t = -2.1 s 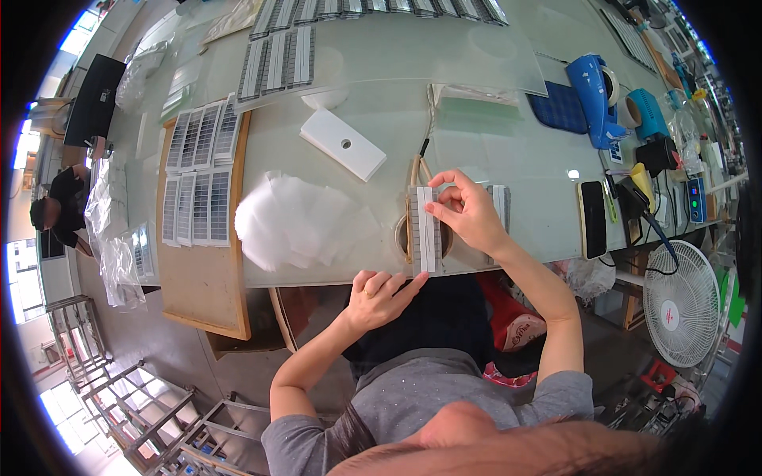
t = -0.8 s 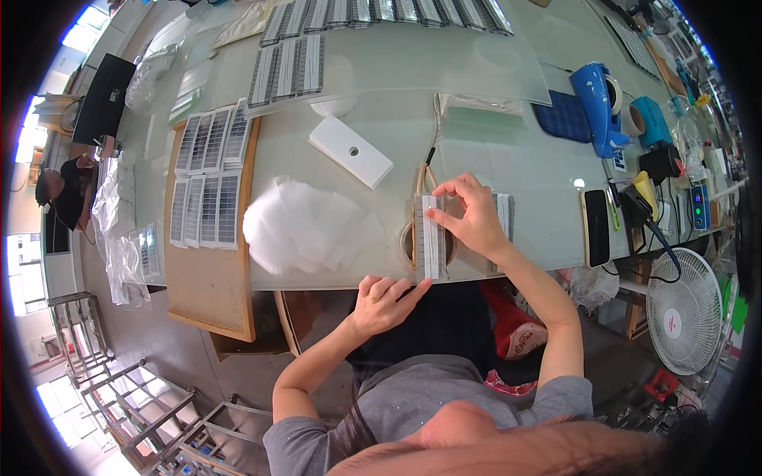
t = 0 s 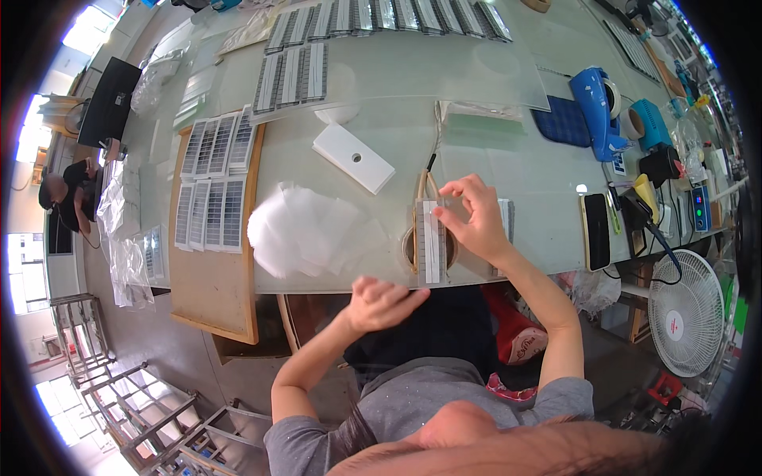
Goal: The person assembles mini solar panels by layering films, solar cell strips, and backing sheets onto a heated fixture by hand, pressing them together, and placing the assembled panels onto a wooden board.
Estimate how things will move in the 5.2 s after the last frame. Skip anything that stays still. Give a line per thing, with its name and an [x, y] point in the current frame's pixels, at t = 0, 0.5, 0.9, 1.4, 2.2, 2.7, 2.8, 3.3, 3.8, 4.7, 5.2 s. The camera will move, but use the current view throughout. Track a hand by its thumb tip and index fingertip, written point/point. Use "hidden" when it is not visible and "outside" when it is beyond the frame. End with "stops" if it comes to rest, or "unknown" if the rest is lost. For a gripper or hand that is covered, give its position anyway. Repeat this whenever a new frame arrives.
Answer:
solar cell strip panel: [431, 242] [432, 246] [432, 246] hidden hidden [440, 243] [432, 249] [429, 252] [377, 270] [196, 204] [184, 215]
white backing sheet with hole: hidden [355, 156] [407, 173] [431, 242] [430, 234] hidden hidden hidden hidden hidden hidden
left hand: [406, 293]/[423, 291] [375, 187]/[367, 175] [392, 230]/[400, 220] [411, 292]/[421, 289] [419, 284]/[421, 276] [421, 252]/[404, 231] [417, 252]/[395, 230] [419, 254]/[401, 234] [368, 272]/[373, 248] [187, 210]/[187, 199] [312, 224]/[310, 210]
right hand: [434, 213]/[444, 195] [446, 210]/[454, 197] [444, 202]/[437, 203] [444, 241]/[457, 243] [431, 298]/[442, 269] [455, 235]/[477, 234] [449, 238]/[472, 235] [449, 241]/[469, 208] [453, 251]/[479, 215] [467, 236]/[483, 207] [479, 135]/[480, 123]

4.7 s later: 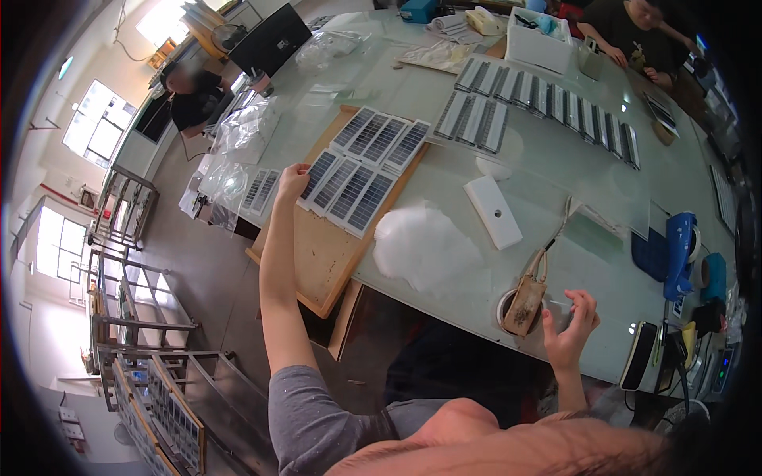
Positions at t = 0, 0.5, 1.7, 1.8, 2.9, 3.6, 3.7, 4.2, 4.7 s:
solar cell strip panel: [580, 315] [580, 315] [580, 315] [580, 315] [580, 315] [570, 323] [569, 325] [535, 302] [522, 303]
translucent film sheet: hidden hidden [507, 325] [509, 315] [514, 302] [510, 303] [510, 303] [510, 303] hidden
clear glass plate: hidden [581, 227] [515, 308] [513, 308] [515, 302] [515, 302] [515, 302] hidden hidden
left hand: [303, 175]/[307, 166] [429, 246]/[435, 234] [497, 348]/[502, 310] [484, 353]/[500, 335] [489, 344]/[498, 338] [479, 354]/[497, 343] stops
right hand: [545, 312]/[567, 293] [583, 235]/[588, 225] [523, 305]/[531, 306] [525, 298]/[534, 296] [549, 290]/[563, 276] [565, 324]/[585, 297] [566, 323]/[586, 299] [539, 290]/[548, 270] [525, 289]/[536, 276]

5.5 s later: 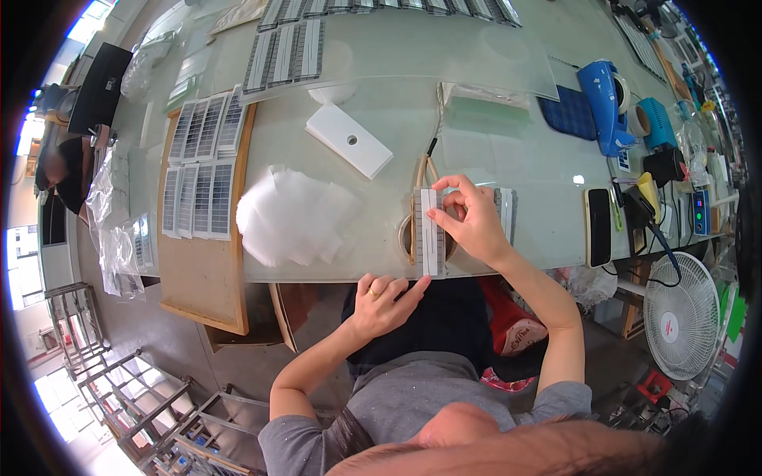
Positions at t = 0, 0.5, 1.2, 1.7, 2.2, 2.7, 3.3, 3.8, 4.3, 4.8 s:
white backing sheet with hole: [349, 140] [349, 140] [349, 140] [349, 140] [348, 138] [347, 137] [349, 137] [364, 142] [428, 232] [428, 234]
right hand: [431, 212]/[439, 191] [429, 208]/[439, 191] [428, 209]/[438, 192] [428, 208]/[437, 188] [442, 208]/[454, 189] [439, 203]/[448, 188] [440, 202]/[447, 190] [452, 188]/[445, 184] [439, 229]/[455, 232] [439, 229]/[455, 234]

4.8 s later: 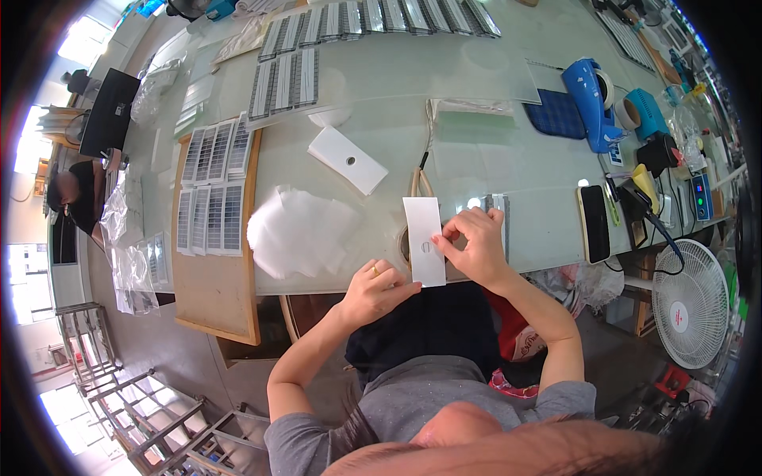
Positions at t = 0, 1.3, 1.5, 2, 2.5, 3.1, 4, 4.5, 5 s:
solar cell strip panel: hidden [423, 248] [422, 251] [425, 250] [334, 261] [213, 215] [215, 215] [209, 222] [209, 222]
left hand: [408, 291]/[419, 287] [414, 252]/[391, 232] [413, 255]/[390, 236] [417, 251]/[395, 235] [321, 260]/[328, 242] [215, 214]/[213, 204] [237, 222]/[222, 212] [323, 230]/[306, 204] [321, 225]/[304, 204]
right hand: [435, 237]/[451, 240] [443, 236]/[465, 230] [443, 239]/[464, 220] [446, 238]/[463, 206] [516, 412]/[543, 284] outside/[564, 349] outside/[587, 472] [545, 390]/[554, 380] [468, 138]/[479, 122]

